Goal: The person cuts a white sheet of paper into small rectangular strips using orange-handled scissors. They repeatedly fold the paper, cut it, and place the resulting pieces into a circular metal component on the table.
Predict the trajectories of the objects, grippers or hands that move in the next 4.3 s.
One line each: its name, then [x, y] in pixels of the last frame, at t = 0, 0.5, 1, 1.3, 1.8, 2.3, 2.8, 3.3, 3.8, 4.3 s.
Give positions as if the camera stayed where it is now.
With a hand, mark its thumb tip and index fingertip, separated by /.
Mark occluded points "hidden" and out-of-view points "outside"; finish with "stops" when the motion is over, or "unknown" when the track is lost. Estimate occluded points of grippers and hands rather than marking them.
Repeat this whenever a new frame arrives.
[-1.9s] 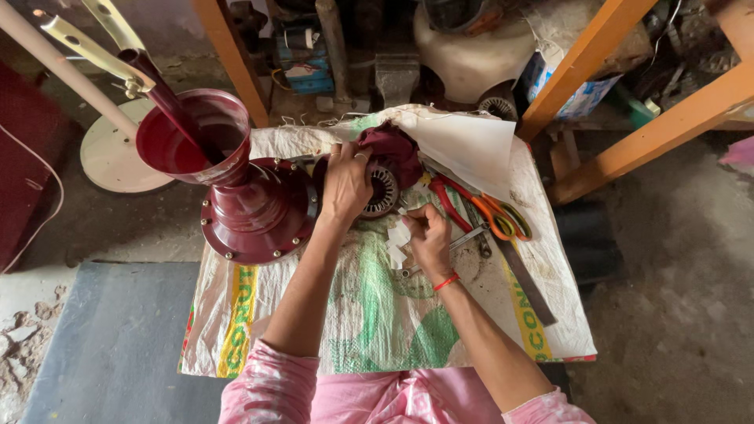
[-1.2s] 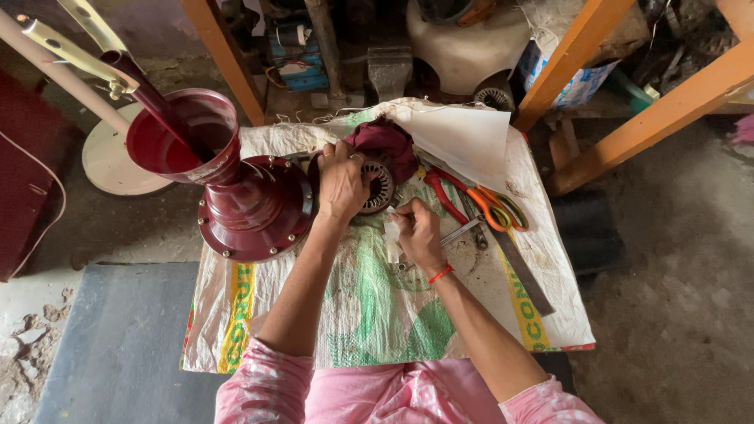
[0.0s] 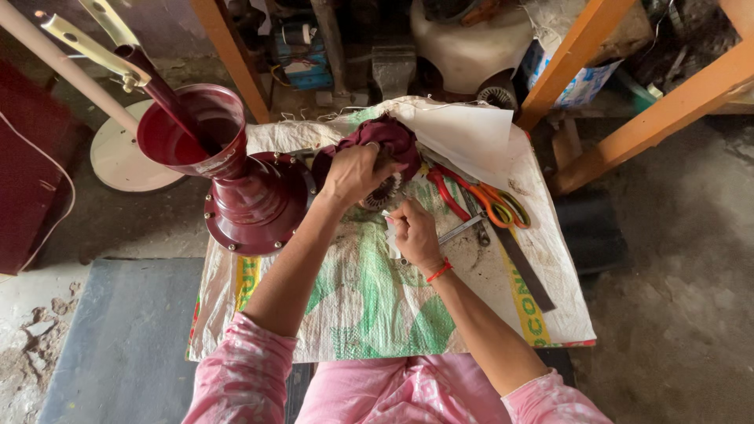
left hand: [403, 169]/[370, 166] [422, 179]/[394, 163] [415, 167]/[395, 156] [412, 163]/[394, 162] [411, 164]/[395, 161] [412, 164]/[392, 166] stops

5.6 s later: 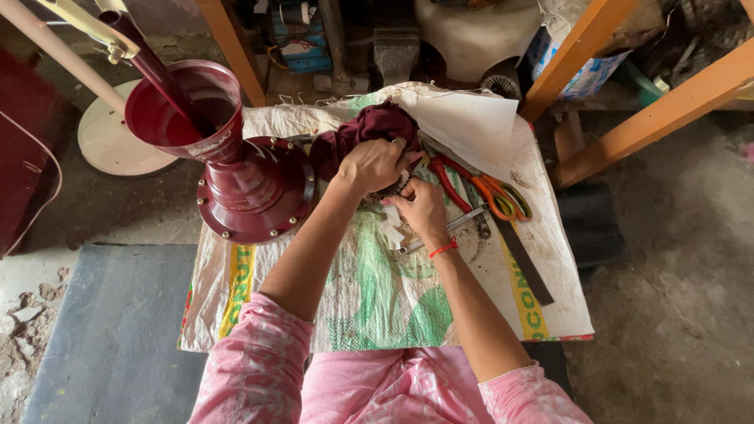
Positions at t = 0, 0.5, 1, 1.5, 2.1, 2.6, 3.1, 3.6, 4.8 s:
right hand: [388, 197]/[403, 202] [394, 196]/[403, 202] [388, 198]/[403, 203] [392, 194]/[403, 201] [393, 192]/[407, 198] [410, 190]/[410, 192] [412, 188]/[418, 191] [412, 187]/[417, 189] [388, 226]/[393, 206]

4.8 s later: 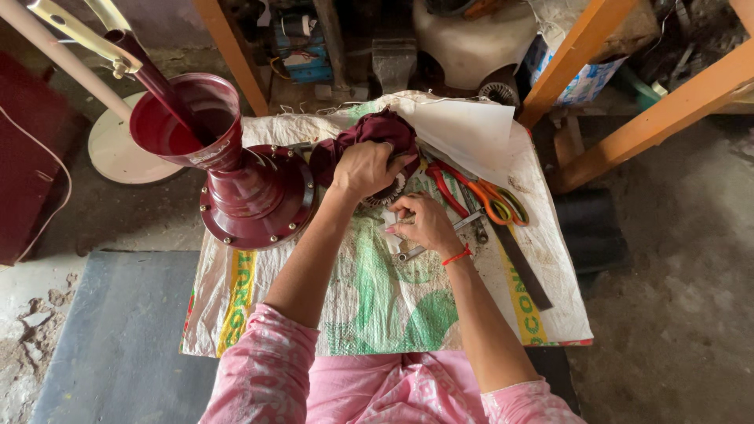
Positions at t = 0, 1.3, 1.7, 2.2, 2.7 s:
round slotted metal stator: [379, 181] [382, 175] [384, 170] stops
small white paper strip: [404, 219] [391, 214] [392, 214] [396, 213] [401, 199]
left hand: [409, 158]/[381, 166] [380, 174]/[368, 160] [379, 170]/[371, 147] [366, 163]/[357, 138] [364, 172]/[357, 140]
right hand: [388, 232]/[393, 212] [393, 224]/[398, 214] [396, 221]/[400, 214] [399, 208]/[404, 208] [408, 198]/[406, 192]

